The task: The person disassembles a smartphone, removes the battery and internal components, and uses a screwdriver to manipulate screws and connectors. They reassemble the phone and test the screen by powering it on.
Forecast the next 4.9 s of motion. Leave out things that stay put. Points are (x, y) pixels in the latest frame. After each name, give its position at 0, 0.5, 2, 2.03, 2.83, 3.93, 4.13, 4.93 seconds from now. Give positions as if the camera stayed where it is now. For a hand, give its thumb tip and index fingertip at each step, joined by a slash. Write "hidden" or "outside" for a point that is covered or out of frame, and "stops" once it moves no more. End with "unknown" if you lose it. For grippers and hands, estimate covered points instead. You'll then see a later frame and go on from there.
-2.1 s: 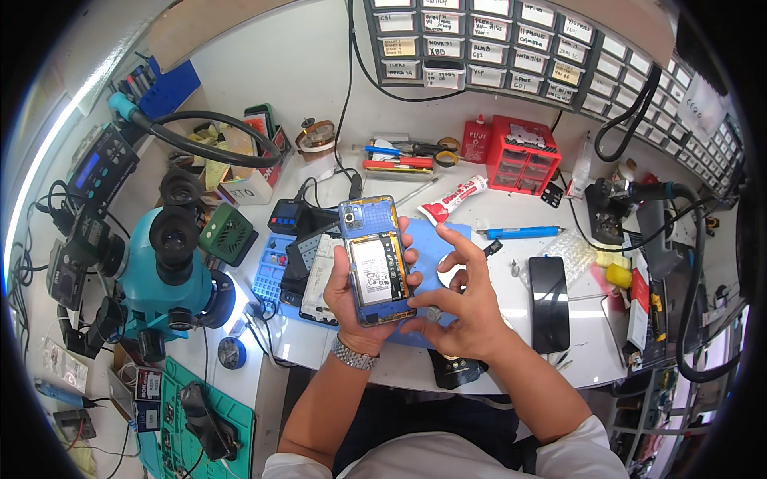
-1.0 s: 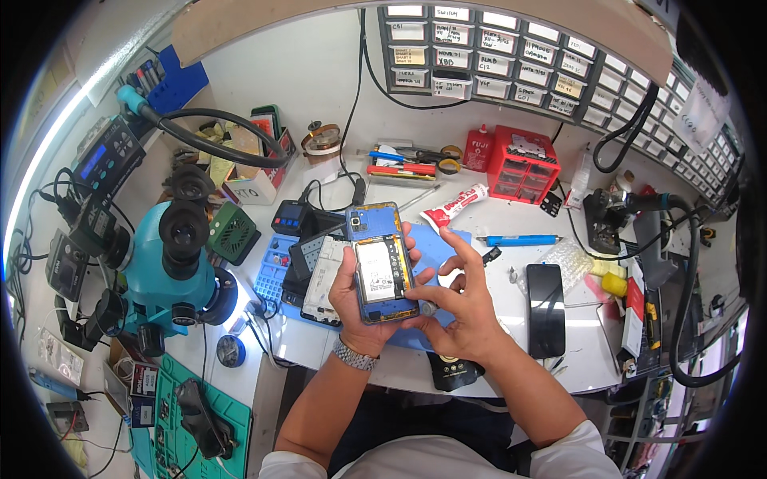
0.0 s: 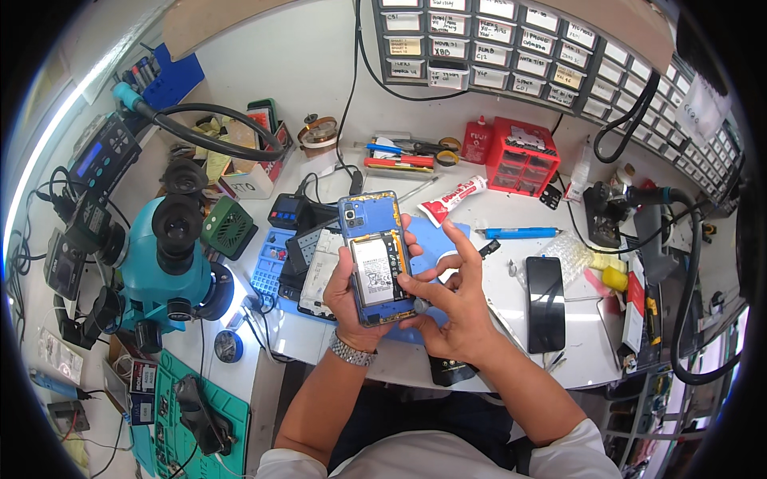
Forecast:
blue smartphone with back cover removed: (376, 259) (375, 257) (377, 263) (375, 263) (379, 256) (408, 245) stops
gray precision screwdriver: (423, 304) (422, 311) (421, 306) (421, 305) (474, 262) (495, 242) (494, 242) (488, 246)
left hand: (332, 247)/(393, 216) (334, 246)/(392, 218) (337, 248)/(390, 223) (336, 246)/(390, 223) (344, 235)/(405, 219) (390, 250)/(385, 222) (389, 253)/(385, 221) (400, 264)/(384, 221)
right hand: (414, 319)/(401, 282) (419, 315)/(403, 292) (406, 329)/(401, 287) (405, 329)/(401, 286) (453, 262)/(451, 245) (480, 239)/(465, 230) (478, 240)/(465, 231) (471, 245)/(462, 241)

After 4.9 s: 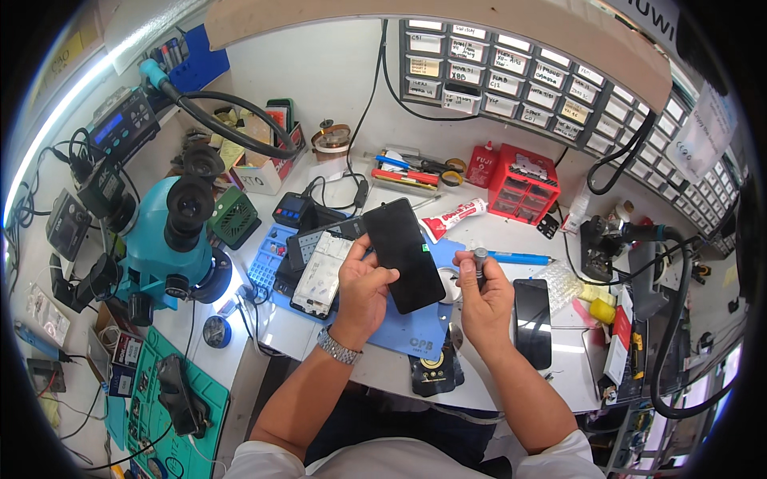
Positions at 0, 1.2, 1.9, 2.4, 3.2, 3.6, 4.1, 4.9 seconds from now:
blue smartphone with back cover removed: (404, 256) (401, 258) (401, 267) (401, 268) (404, 269) (401, 268) (399, 273) (402, 264)
gray precision screwdriver: (481, 266) (478, 267) (463, 281) (459, 282) (457, 280) (456, 281) (451, 284) (457, 278)
left hand: (394, 274)/(384, 231) (380, 255)/(382, 231) (378, 252)/(382, 233) (368, 243)/(384, 233) (356, 237)/(387, 234) (351, 235)/(388, 230) (342, 236)/(385, 232) (368, 235)/(393, 232)
right hand: (464, 262)/(456, 258) (461, 263)/(454, 260) (443, 274)/(445, 281) (438, 278)/(441, 279) stops

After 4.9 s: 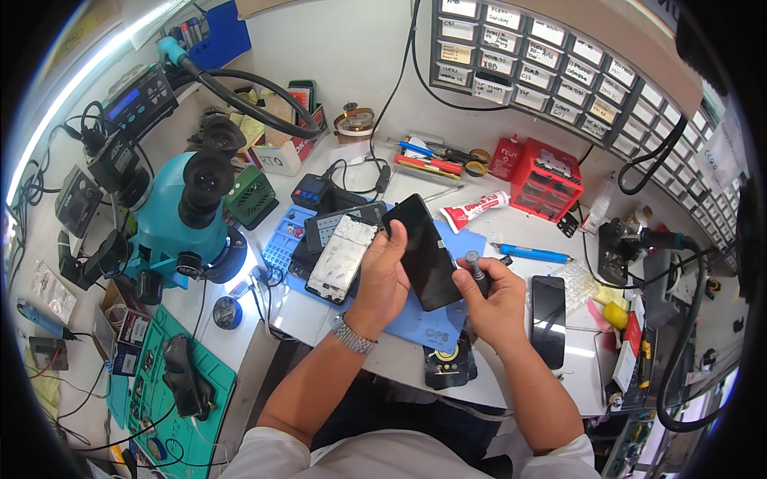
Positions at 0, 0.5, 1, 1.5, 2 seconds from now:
blue smartphone with back cover removed: (423, 253) (392, 254) (427, 274) (436, 286) (428, 288)
gray precision screwdriver: (478, 271) (487, 263) (514, 254) (503, 257) (473, 250)
left hand: (391, 220)/(416, 219) (362, 220)/(414, 217) (398, 233)/(446, 238) (417, 247)/(461, 254) (404, 248)/(442, 253)
right hand: (456, 274)/(460, 267) (470, 265)/(470, 254) (500, 258)/(532, 228) (487, 263)/(518, 229) (468, 271)/(481, 237)

